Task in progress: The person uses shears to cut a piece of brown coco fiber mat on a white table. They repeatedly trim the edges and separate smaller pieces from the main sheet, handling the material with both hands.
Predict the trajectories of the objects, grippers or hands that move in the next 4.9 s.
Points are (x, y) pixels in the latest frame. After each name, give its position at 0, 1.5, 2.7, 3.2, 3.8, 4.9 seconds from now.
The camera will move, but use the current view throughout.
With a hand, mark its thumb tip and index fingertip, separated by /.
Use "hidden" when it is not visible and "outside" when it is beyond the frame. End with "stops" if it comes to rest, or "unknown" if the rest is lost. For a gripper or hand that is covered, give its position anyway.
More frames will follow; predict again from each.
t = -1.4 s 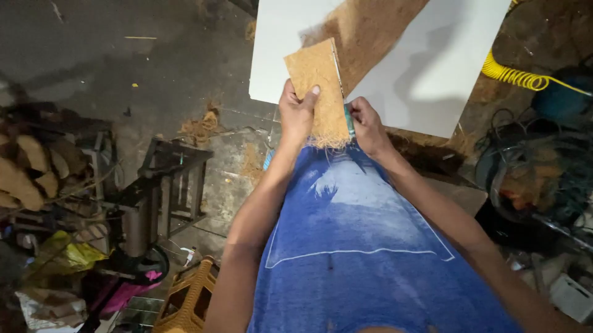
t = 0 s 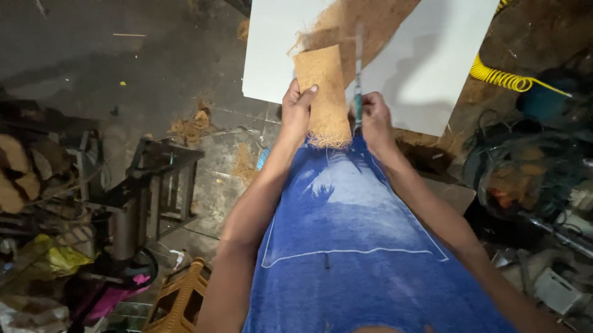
teal-handled shears: (359, 85) (400, 95) stops
large brown coco fiber sheet: (371, 28) outside outside outside outside outside
small rectangular coco fiber piece: (323, 96) (308, 92) (334, 47) (329, 61) (329, 61) (327, 66)
left hand: (315, 86)/(313, 76) (297, 99)/(290, 90) (314, 88)/(309, 83) (333, 96)/(324, 88) stops
right hand: (357, 101)/(356, 104) (385, 47)/(380, 37) (367, 51)/(364, 51) (360, 63)/(360, 66) (357, 60)/(357, 64) (356, 65)/(355, 68)

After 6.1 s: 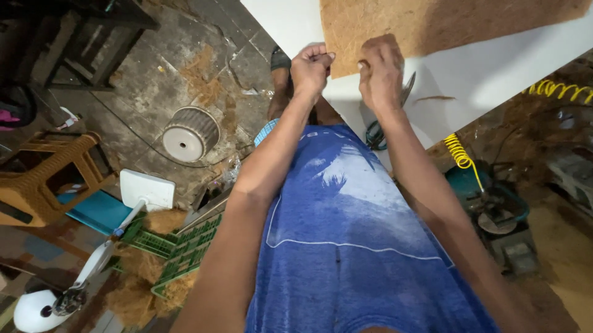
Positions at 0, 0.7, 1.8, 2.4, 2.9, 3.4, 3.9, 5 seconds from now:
teal-handled shears: (389, 116) (389, 116) (407, 114) (401, 108) (380, 82) (383, 67) (382, 60) (380, 52)
large brown coco fiber sheet: (454, 22) (445, 28) (400, 27) (401, 20) (409, 19) (405, 24) (400, 25) (394, 22)
small rectangular coco fiber piece: (346, 33) (341, 33) (336, 16) (336, 6) (333, 9) (332, 15) stops
left hand: (332, 54)/(328, 50) (334, 51)/(332, 50) (339, 46)/(336, 41) (342, 44)/(328, 35) (345, 37)/(334, 28) (345, 39)/(342, 41) stops
right hand: (366, 59)/(361, 54) (342, 69)/(356, 52) (381, 132)/(392, 131) (364, 136)/(369, 128) (350, 106)/(354, 111) (349, 93)/(355, 100) (348, 90)/(352, 98) (344, 84)/(351, 92)

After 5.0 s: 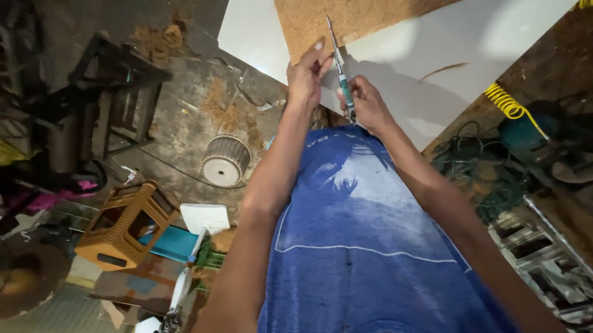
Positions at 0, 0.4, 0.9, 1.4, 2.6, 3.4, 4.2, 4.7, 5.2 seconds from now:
teal-handled shears: (341, 74) (349, 84) (349, 85) (350, 85) (347, 78) (342, 68) (341, 64) (337, 60) (333, 58)
large brown coco fiber sheet: (366, 17) (366, 23) (368, 28) (366, 33) (369, 36) (369, 35) (369, 36) (370, 35) (372, 32)
small rectangular coco fiber piece: (304, 26) (308, 32) (304, 37) (304, 39) (309, 44) (305, 48) (305, 49) (307, 53) (293, 65)
left hand: (321, 44)/(323, 42) (315, 34)/(307, 28) (316, 45)/(310, 34) (316, 49)/(310, 48) (320, 56)/(318, 43) (317, 62)/(318, 57) (319, 64)/(316, 51) (320, 67)/(318, 52) (301, 81)/(299, 76)
right hand: (337, 90)/(348, 95) (346, 101)/(356, 104) (347, 102)/(354, 104) (348, 102)/(356, 105) (345, 97)/(357, 99) (340, 87)/(350, 86) (336, 83)/(348, 85) (334, 78)/(350, 80) (331, 80)/(337, 78)

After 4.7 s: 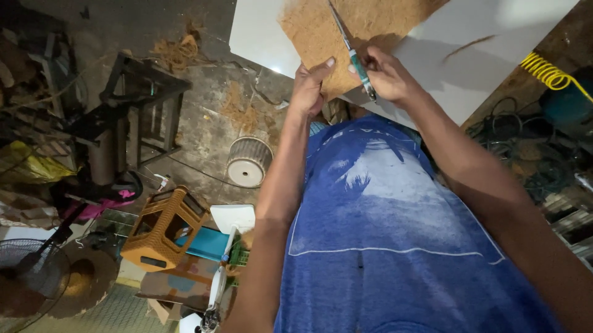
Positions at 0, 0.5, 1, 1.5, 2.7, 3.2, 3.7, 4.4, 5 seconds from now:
teal-handled shears: (351, 51) (346, 50) (340, 83) (299, 74) (429, 72) stops
large brown coco fiber sheet: (385, 20) (386, 16) (386, 16) (386, 16) (386, 16) outside outside outside outside
small rectangular coco fiber piece: (319, 48) (306, 62) (291, 81) (257, 85) (369, 51) outside (321, 22) (318, 34) (318, 34)
left hand: (334, 60)/(331, 45) (316, 78)/(313, 72) (292, 96)/(290, 92) (265, 98)/(266, 96) (355, 70)/(349, 53) (358, 66)/(352, 76) (298, 42)/(299, 33) (297, 44)/(297, 40) (296, 42)/(297, 38)
right hand: (349, 70)/(367, 70) (347, 72)/(353, 70) (343, 99)/(350, 97) (314, 88)/(310, 82) (378, 72)/(387, 76) (441, 0)/outside outside (334, 13)/(335, 11) (333, 13)/(333, 11)

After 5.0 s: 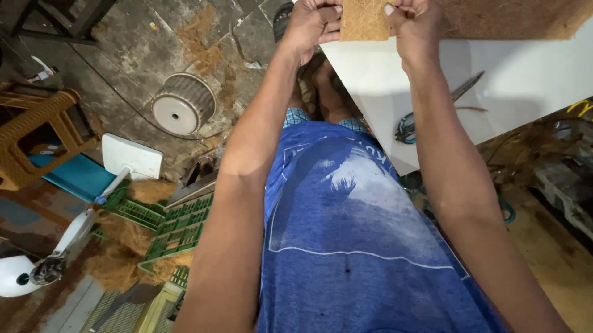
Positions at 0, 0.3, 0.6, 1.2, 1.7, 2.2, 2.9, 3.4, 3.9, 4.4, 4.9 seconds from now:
teal-handled shears: (426, 117) (426, 117) (426, 117) (426, 117) (426, 117) (436, 113) (400, 138) (384, 98) (384, 80) stops
large brown coco fiber sheet: (477, 19) (478, 19) (478, 20) (480, 22) (475, 28) (449, 25) (445, 20) (447, 22) (440, 24) (431, 26) (426, 26)
small rectangular coco fiber piece: (365, 19) (364, 19) (363, 20) (362, 20) (362, 16) (366, 14) (362, 4) (362, 6) (358, 8) stops
left hand: (341, 12)/(346, 9) (342, 9)/(344, 9) (349, 11)/(342, 10) (345, 9)/(341, 9) (358, 20)/(349, 11) (359, 20)/(340, 27) (368, 29)/(359, 16) (368, 29)/(357, 16) (366, 29)/(350, 22) stops
right hand: (386, 9)/(391, 6) (387, 8)/(388, 9) (384, 11)/(395, 14) (383, 27)/outside (379, 36)/(375, 9) (416, 123)/(428, 123) (392, 156)/(396, 142) (378, 113)/(377, 103) (376, 100)/(377, 88) stops

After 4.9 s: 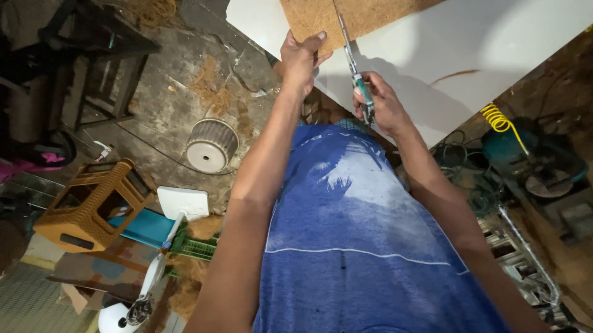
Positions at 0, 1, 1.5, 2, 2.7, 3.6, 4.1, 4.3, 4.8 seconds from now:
teal-handled shears: (356, 72) (359, 71) (355, 75) (355, 74) (352, 62) (344, 52) (342, 53) (337, 54) (451, 77)
large brown coco fiber sheet: (372, 13) (375, 15) (372, 23) (374, 26) (379, 25) (380, 26) (391, 16) stops
small rectangular coco fiber piece: (312, 22) (314, 24) (307, 35) (309, 37) (312, 39) (310, 45) (305, 49) (276, 68) (335, 27)
left hand: (324, 35)/(310, 32) (315, 32)/(309, 35) (319, 28)/(303, 19) (320, 32)/(307, 25) (325, 39)/(322, 32) (323, 46)/(321, 37) (313, 54)/(305, 39) (282, 71)/(284, 66) (332, 34)/(327, 24)
right hand: (352, 93)/(354, 85) (355, 89)/(358, 81) (355, 96)/(356, 87) (352, 92)/(355, 85) (348, 82)/(353, 75) (340, 68)/(348, 67) (337, 71)/(345, 63) (333, 77)/(333, 56) (442, 96)/(460, 80)

